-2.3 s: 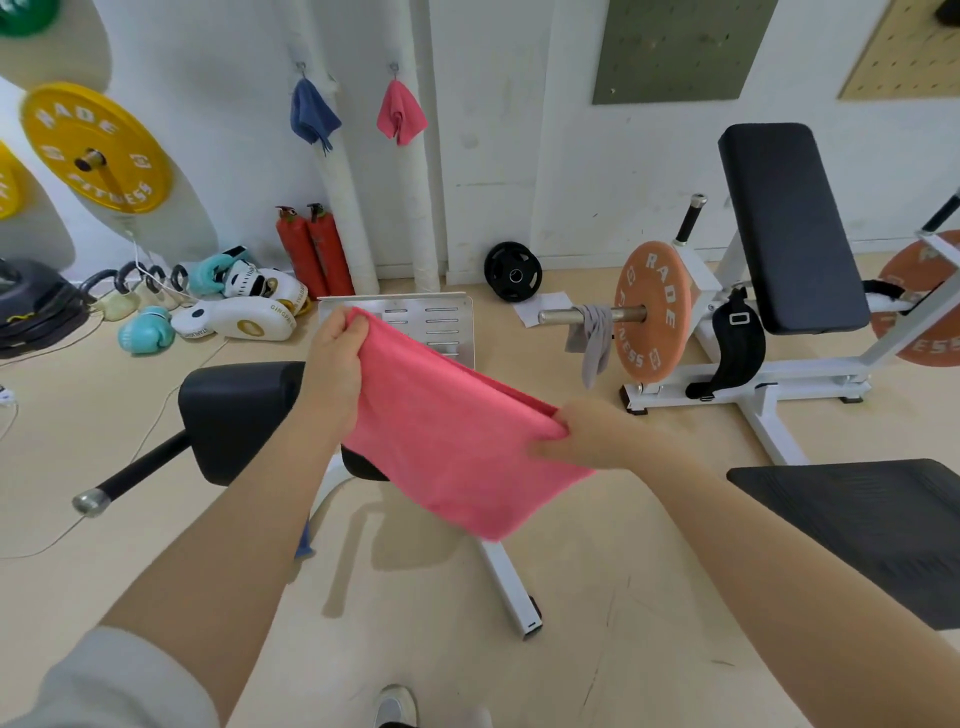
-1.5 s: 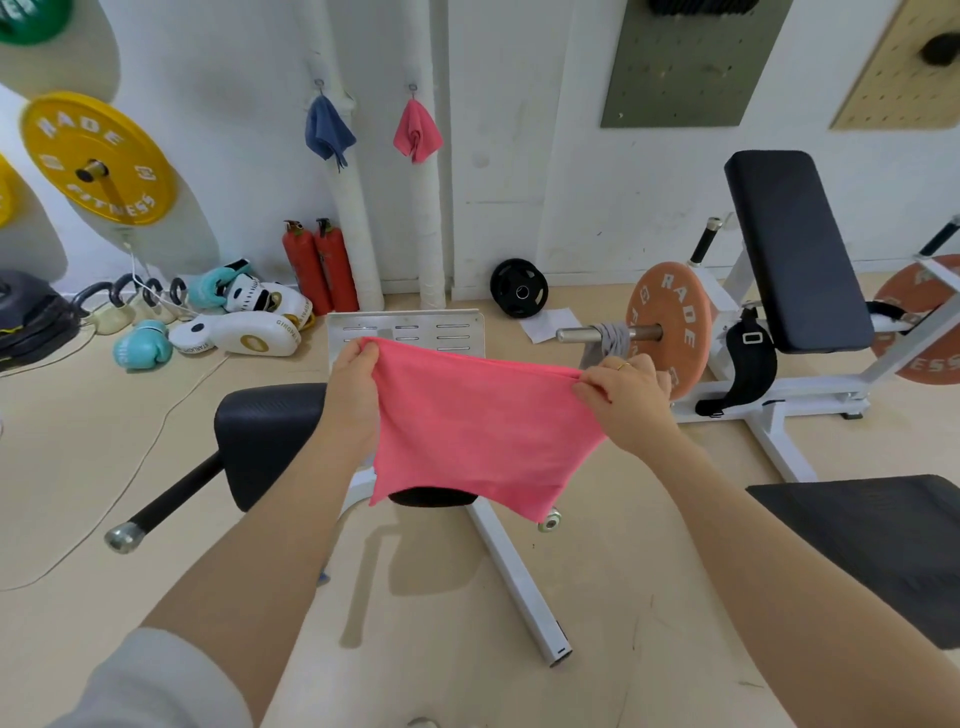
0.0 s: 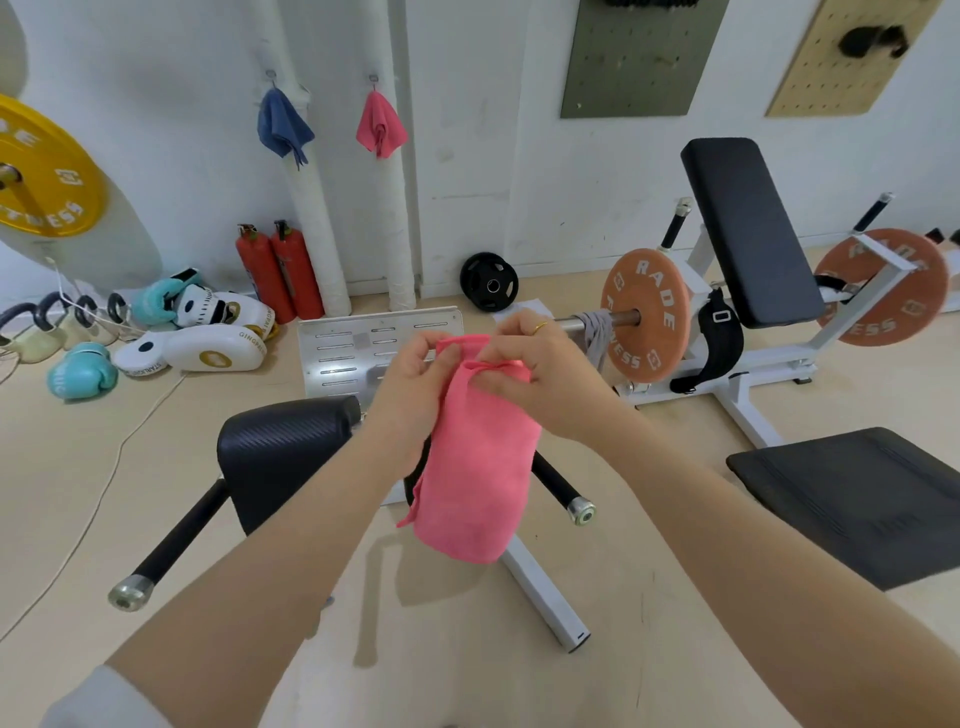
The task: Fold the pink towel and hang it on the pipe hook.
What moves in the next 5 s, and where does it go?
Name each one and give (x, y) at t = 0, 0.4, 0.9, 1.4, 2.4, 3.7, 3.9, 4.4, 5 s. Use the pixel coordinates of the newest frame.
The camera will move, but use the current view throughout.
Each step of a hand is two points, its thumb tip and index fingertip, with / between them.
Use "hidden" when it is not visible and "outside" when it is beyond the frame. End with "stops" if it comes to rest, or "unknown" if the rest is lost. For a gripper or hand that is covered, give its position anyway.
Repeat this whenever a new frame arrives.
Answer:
pink towel: (477, 458) (502, 451) (479, 438) (470, 434) (478, 389) (453, 404) (396, 427) (437, 358) (445, 380)
left hand: (455, 344)/(465, 343) (467, 344)/(503, 350) (457, 350)/(470, 351) (446, 357)/(456, 359) (419, 310)/(453, 318) (437, 291)/(439, 350) (469, 316)/(440, 379) (457, 386)/(431, 388) (472, 389)/(463, 400)
right hand: (473, 369)/(469, 365) (478, 352)/(493, 357) (492, 407)/(543, 394) (525, 353)/(528, 371) (508, 318)/(496, 312) (407, 372)/(394, 335) (425, 367)/(401, 373) (474, 335)/(421, 356) (474, 379)/(434, 384)

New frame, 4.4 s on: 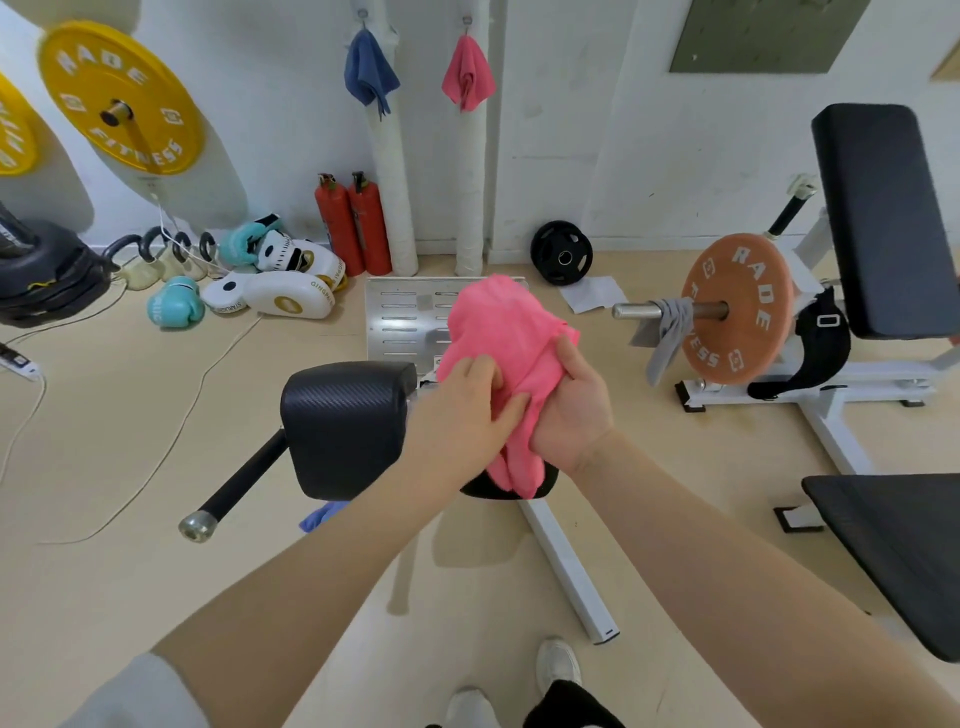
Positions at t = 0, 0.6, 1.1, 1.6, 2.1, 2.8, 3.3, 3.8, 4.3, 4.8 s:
pink towel: (507, 353) (513, 379) (523, 422) (522, 437) (531, 440) (516, 449) (520, 432) (519, 381) (507, 378) (564, 399)
left hand: (526, 388)/(496, 385) (542, 395)/(530, 404) (475, 358)/(465, 369) (502, 406)/(510, 383) (507, 443)/(523, 424) (442, 373)/(485, 395) (488, 399)/(498, 375) (434, 369)/(456, 386) (466, 333)/(483, 354) (536, 344)/(539, 356)
right hand: (551, 331)/(489, 348) (544, 379)/(501, 382) (541, 386)/(525, 386) (551, 412)/(529, 395) (569, 395)/(554, 384) (540, 422)/(528, 392) (543, 400)/(532, 381) (607, 377)/(578, 393) (559, 343)/(540, 342) (625, 384)/(605, 358)

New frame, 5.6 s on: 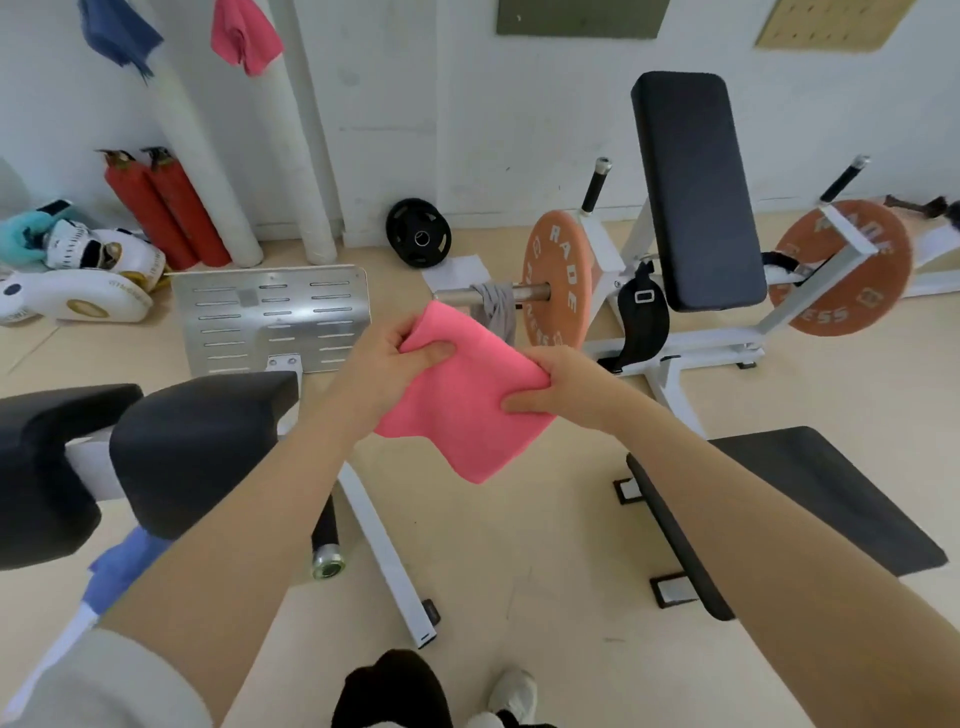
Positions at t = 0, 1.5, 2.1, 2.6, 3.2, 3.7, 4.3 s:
pink towel: (468, 393) (389, 71) outside outside outside outside outside
left hand: (451, 341)/(458, 321) (375, 75)/(359, 63) outside outside outside outside outside
right hand: (498, 406)/(503, 389) (360, 72)/(359, 64) outside outside outside outside outside

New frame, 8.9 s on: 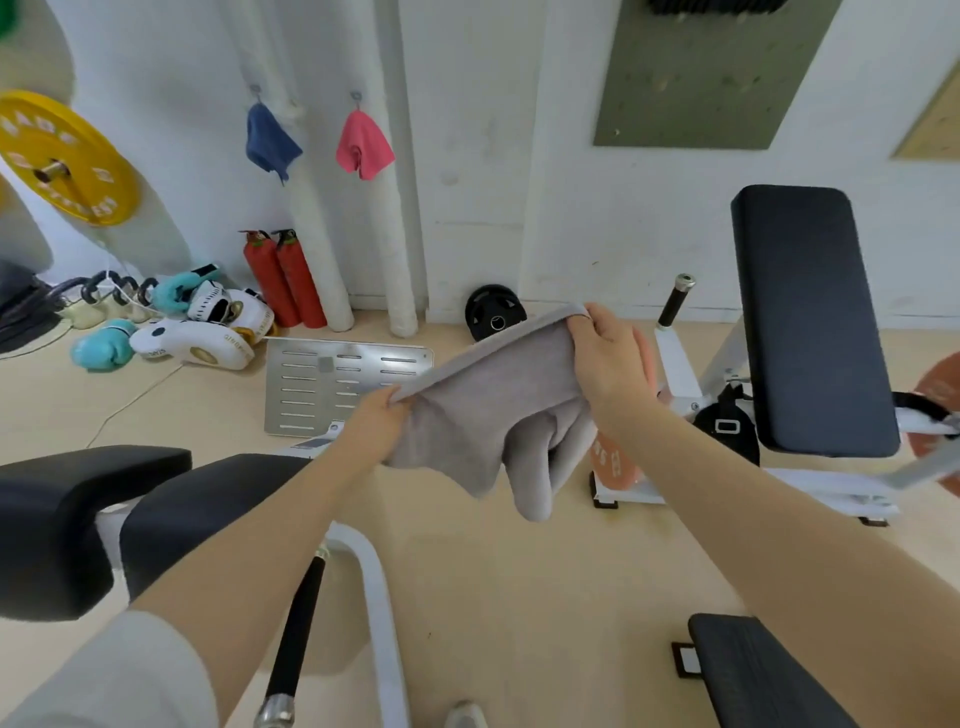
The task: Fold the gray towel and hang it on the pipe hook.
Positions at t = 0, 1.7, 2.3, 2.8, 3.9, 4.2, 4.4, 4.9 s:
gray towel: (502, 408) outside outside outside (25, 569) (94, 514) (48, 546) (47, 508)
right hand: (575, 312)/(557, 334) outside (106, 698)/(136, 676) outside (79, 421)/(24, 441) (158, 398)/(166, 394) (28, 436)/outside (31, 412)/(24, 412)

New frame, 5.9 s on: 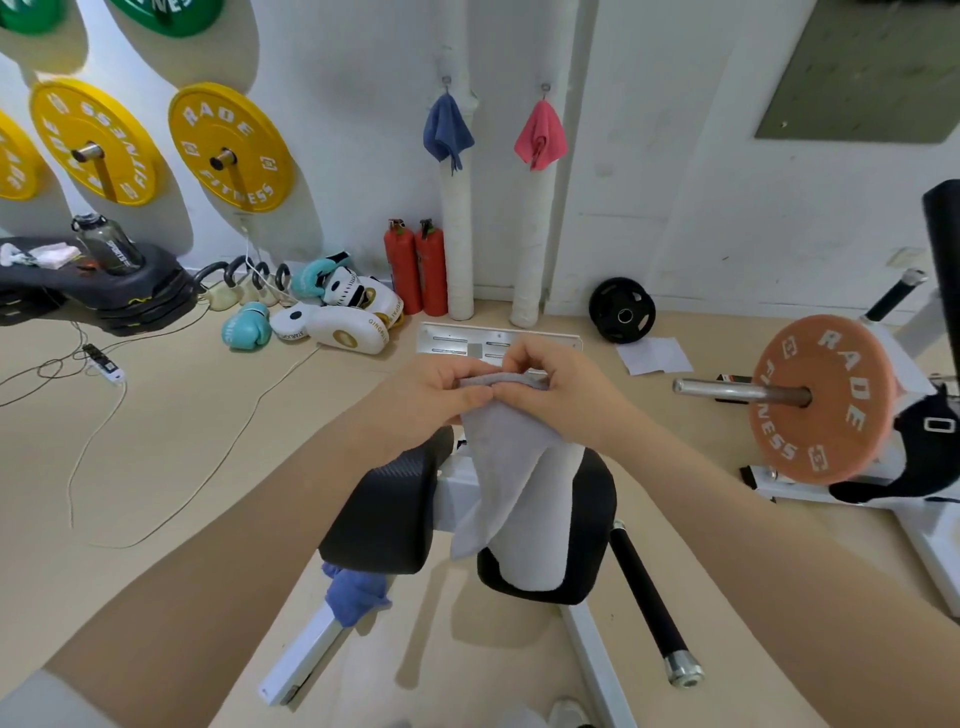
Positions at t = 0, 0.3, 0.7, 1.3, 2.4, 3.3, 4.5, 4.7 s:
gray towel: (518, 477) (462, 485) (479, 479) (486, 438) (417, 465) (331, 483) (433, 405) (480, 370)
left hand: (499, 382)/(518, 374) (402, 335)/(433, 338) (446, 403)/(471, 400) (432, 342)/(431, 358) (342, 347)/(346, 375) (337, 381)/(352, 375) (427, 305)/(445, 308) (455, 281)/(472, 281)
right hand: (489, 386)/(503, 384) (481, 449)/(477, 453) (514, 399)/(519, 424) (545, 404)/(584, 416) (522, 340)/(512, 336) (336, 386)/(335, 382) (483, 379)/(516, 386) (530, 335)/(540, 336)

